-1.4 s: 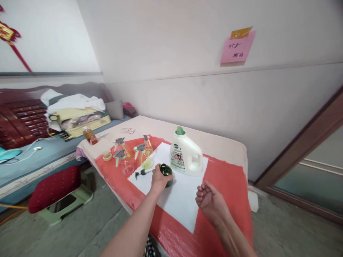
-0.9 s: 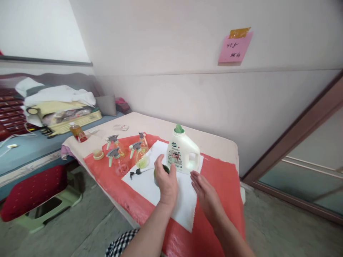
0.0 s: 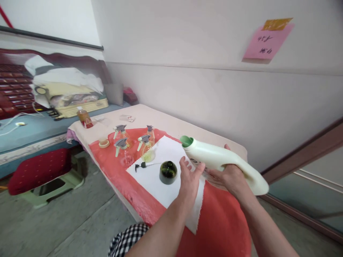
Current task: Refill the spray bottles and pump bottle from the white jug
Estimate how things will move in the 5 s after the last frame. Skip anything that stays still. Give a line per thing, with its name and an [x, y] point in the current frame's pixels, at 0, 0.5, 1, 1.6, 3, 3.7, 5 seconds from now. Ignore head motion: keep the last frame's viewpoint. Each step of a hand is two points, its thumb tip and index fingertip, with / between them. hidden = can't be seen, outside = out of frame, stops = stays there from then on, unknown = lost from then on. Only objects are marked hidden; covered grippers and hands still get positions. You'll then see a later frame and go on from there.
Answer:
white detergent jug: [225, 163] [245, 175] [240, 174] stops
left hand: [202, 163]/[187, 156] [198, 163]/[200, 165] [188, 162]/[192, 163] [184, 162]/[191, 163] stops
right hand: [207, 166]/[223, 148] [219, 176]/[226, 154] [220, 175]/[215, 154] [218, 172]/[210, 156] [216, 170]/[208, 154] stops

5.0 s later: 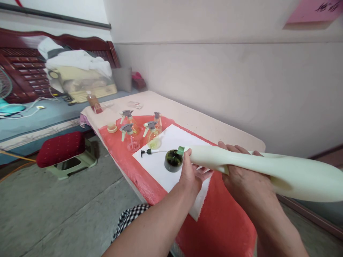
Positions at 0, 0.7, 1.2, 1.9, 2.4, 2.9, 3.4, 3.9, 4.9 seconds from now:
white detergent jug: [262, 167] [262, 167] [262, 167] [261, 167] [261, 167] [258, 165] [240, 150] [215, 150] [216, 153]
dark green pump bottle: [173, 161] [173, 161] [173, 161] [173, 161] [173, 161] [173, 161] [173, 161] [173, 161] [187, 180]
left hand: [190, 149]/[199, 151] [190, 149]/[200, 151] [190, 149]/[199, 151] [190, 149]/[199, 151] [190, 149]/[199, 151] [192, 148]/[199, 152] [216, 164]/[217, 167] [201, 156]/[204, 159] [191, 193]/[190, 161]
right hand: [230, 163]/[221, 144] [229, 163]/[220, 143] [229, 163]/[220, 143] [229, 163]/[219, 142] [229, 164]/[220, 143] [227, 163]/[225, 143] [229, 154]/[235, 144] [208, 160]/[215, 152] [193, 194]/[198, 174]

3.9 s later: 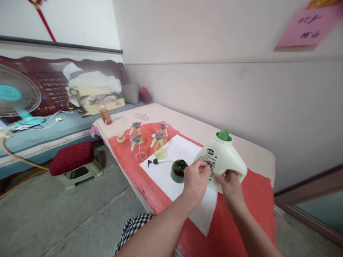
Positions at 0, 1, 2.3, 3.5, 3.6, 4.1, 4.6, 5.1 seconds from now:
dark green pump bottle: [179, 171] [195, 191] [195, 191] [199, 195] [198, 194] [195, 189] [207, 195] [226, 211]
black pump head: [154, 162] [154, 162] hidden [204, 186] [203, 183] [198, 171] [211, 170] [248, 192]
left hand: [208, 167]/[210, 169] [199, 204]/[197, 172] [168, 160]/[169, 157] [200, 181]/[208, 176] [195, 181]/[212, 167] [196, 206]/[193, 173] [216, 205]/[206, 179] [238, 230]/[224, 197]
right hand: [214, 170]/[221, 162] [201, 206]/[205, 185] [208, 206]/[208, 184] [202, 199]/[202, 178] [202, 199]/[202, 179] [200, 200]/[202, 179] [223, 195]/[219, 178] [241, 197]/[238, 187]

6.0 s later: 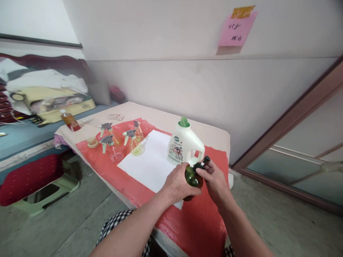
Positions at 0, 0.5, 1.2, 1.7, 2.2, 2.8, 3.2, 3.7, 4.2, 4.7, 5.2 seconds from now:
dark green pump bottle: [192, 182] [193, 183] [195, 184] [197, 188] [195, 188] [194, 187] [193, 187] [192, 187] [192, 189] stops
left hand: [200, 192]/[191, 168] [202, 191]/[192, 168] [203, 193]/[196, 168] [205, 197]/[199, 168] [203, 196]/[198, 170] [201, 193]/[196, 168] [198, 193]/[196, 167] [197, 191]/[194, 164] [197, 191]/[195, 167] [198, 192]/[196, 169] [198, 192]/[198, 170]
right hand: [197, 168]/[199, 158] [201, 167]/[196, 158] [202, 169]/[196, 160] [198, 170]/[195, 163] [198, 171]/[195, 162] [200, 170]/[196, 162] [200, 171]/[195, 162] [200, 170]/[195, 164] [200, 169]/[196, 167] stops

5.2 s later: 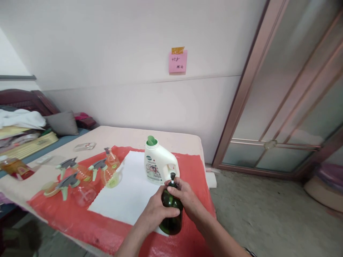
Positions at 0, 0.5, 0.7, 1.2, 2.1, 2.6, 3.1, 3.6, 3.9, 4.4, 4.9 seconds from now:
dark green pump bottle: [171, 210] [170, 209] [170, 210] [172, 210] [192, 187] [181, 157] stops
black pump head: [173, 177] [173, 177] [172, 177] [171, 177] [194, 166] [182, 148] [180, 146] stops
clear yellow spray bottle: [111, 178] [111, 178] [111, 178] [111, 178] [111, 178] [111, 178] [111, 178] [111, 178] [114, 176] [131, 179] [155, 193]
grey and green spray head: [98, 166] [98, 166] [98, 166] [98, 166] [98, 166] [98, 166] [98, 166] [98, 166] [99, 167] [108, 162] [137, 161]
left hand: [176, 211]/[174, 186] [175, 211]/[172, 185] [174, 211]/[171, 183] [175, 211]/[174, 187] [174, 202]/[171, 193] [174, 200]/[173, 194] [161, 187]/[161, 184] [120, 179]/[113, 171] [118, 175]/[112, 167] [125, 171]/[126, 167] [133, 174]/[138, 171]
right hand: [168, 187]/[168, 185] [171, 188]/[165, 181] [171, 188]/[166, 183] [168, 188]/[166, 186] [189, 171]/[191, 172] [180, 149]/[181, 147] [183, 161]/[188, 156] [179, 169]/[182, 166] [174, 171]/[177, 169] [159, 194]/[160, 182] [155, 202]/[154, 179]

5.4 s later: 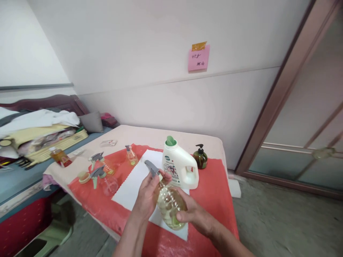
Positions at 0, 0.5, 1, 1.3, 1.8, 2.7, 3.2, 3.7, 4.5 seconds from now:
white detergent jug: [178, 163] [178, 163] [178, 163] [178, 163] [178, 163] [174, 163] [211, 170] [234, 165] [235, 163]
clear yellow spray bottle: [171, 206] [168, 204] [169, 198] [176, 192] [174, 194] [155, 182] [164, 182] [171, 185] [175, 190]
grey and green spray head: [153, 169] [150, 168] [124, 171] [117, 171] [142, 180] [141, 183] stops
left hand: [157, 174]/[162, 174] [154, 170]/[158, 171] [132, 167]/[135, 169] [127, 169]/[127, 173] [147, 180]/[141, 180] [159, 177]/[151, 171] [169, 186]/[160, 172] [176, 194]/[170, 179] [178, 201]/[174, 183]
right hand: [178, 218]/[166, 192] [176, 208]/[164, 190] [179, 214]/[172, 186] [185, 206]/[180, 183] [173, 206]/[177, 183] [174, 161]/[179, 158] [209, 157]/[210, 157] [212, 166]/[224, 147] [210, 172]/[218, 146]

